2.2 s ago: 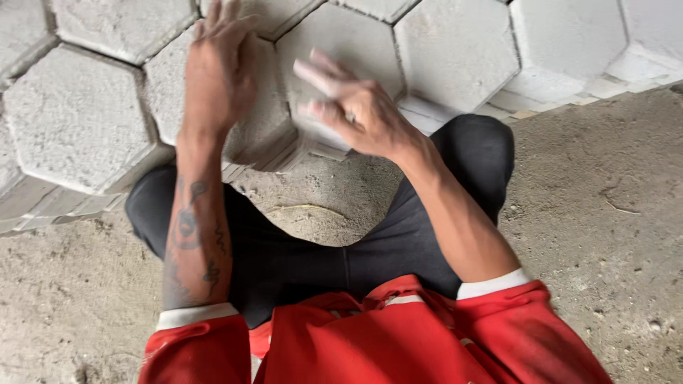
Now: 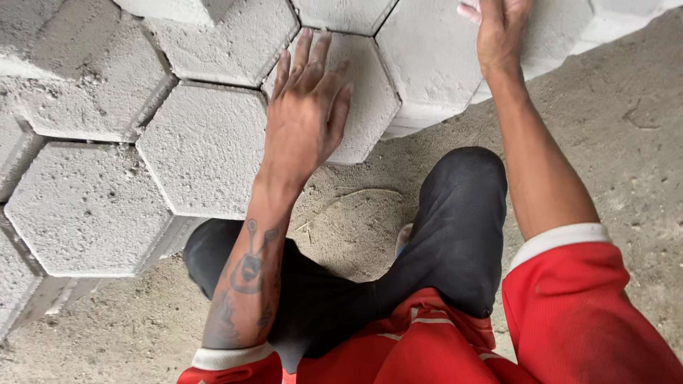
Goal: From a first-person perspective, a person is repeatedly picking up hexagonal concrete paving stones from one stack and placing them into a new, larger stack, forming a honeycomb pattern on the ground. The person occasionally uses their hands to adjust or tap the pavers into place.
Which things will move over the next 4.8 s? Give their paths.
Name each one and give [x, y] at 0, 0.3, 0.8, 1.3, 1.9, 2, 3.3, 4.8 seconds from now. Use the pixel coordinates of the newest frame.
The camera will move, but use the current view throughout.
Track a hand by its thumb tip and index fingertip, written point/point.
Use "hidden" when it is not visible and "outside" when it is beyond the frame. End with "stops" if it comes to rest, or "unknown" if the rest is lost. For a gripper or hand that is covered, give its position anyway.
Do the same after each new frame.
left hand: [345, 84]/[348, 64] [304, 66]/[316, 47] [298, 67]/[304, 32] [300, 65]/[308, 31] [304, 63]/[304, 44] [304, 63]/[303, 45] [269, 56]/[265, 52] unknown
right hand: outside outside outside outside outside outside [313, 39]/outside unknown

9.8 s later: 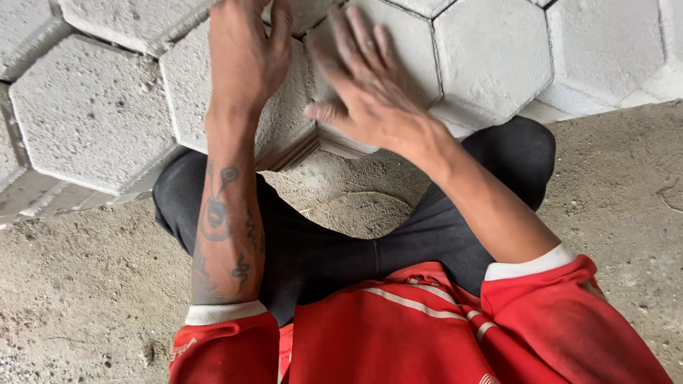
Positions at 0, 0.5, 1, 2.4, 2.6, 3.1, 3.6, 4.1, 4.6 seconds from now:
left hand: [278, 1]/[269, 25] [286, 6]/[280, 11] [242, 15]/[264, 6] outside [271, 5]/outside [339, 47]/[353, 21] [330, 45]/[335, 24] [188, 49]/[211, 43] [145, 78]/[167, 52]
right hand: [310, 111]/[313, 36] [316, 136]/[312, 98] outside [333, 42]/outside [351, 60]/[361, 12] [364, 54]/[363, 14] [373, 49]/[361, 28] [347, 25]/[354, 6] [318, 41]/[310, 30]

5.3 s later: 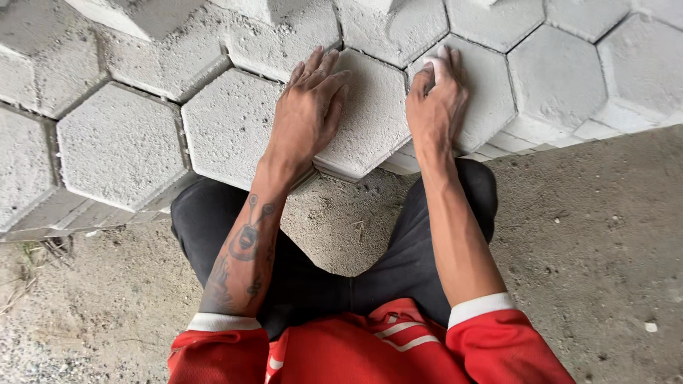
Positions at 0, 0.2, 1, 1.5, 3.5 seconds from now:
left hand: [342, 89]/[348, 75] [333, 83]/[339, 69] [287, 46]/[294, 26] [235, 28]/[241, 8] [291, 76]/[283, 69]
right hand: [429, 69]/[426, 57] [425, 65]/[429, 47] [307, 31]/outside [302, 27]/outside [340, 145]/[351, 94]

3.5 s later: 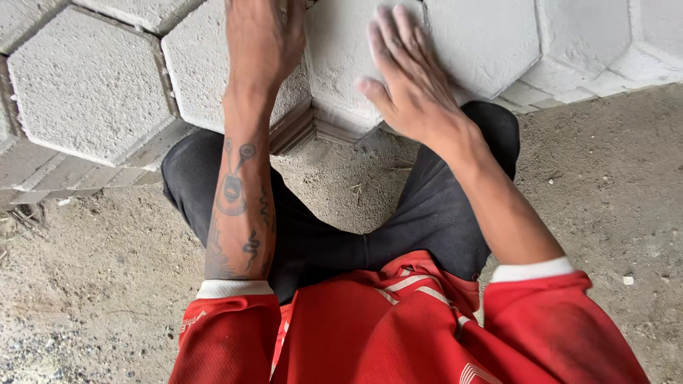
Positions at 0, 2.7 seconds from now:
left hand: [296, 1]/outside [236, 4]/outside

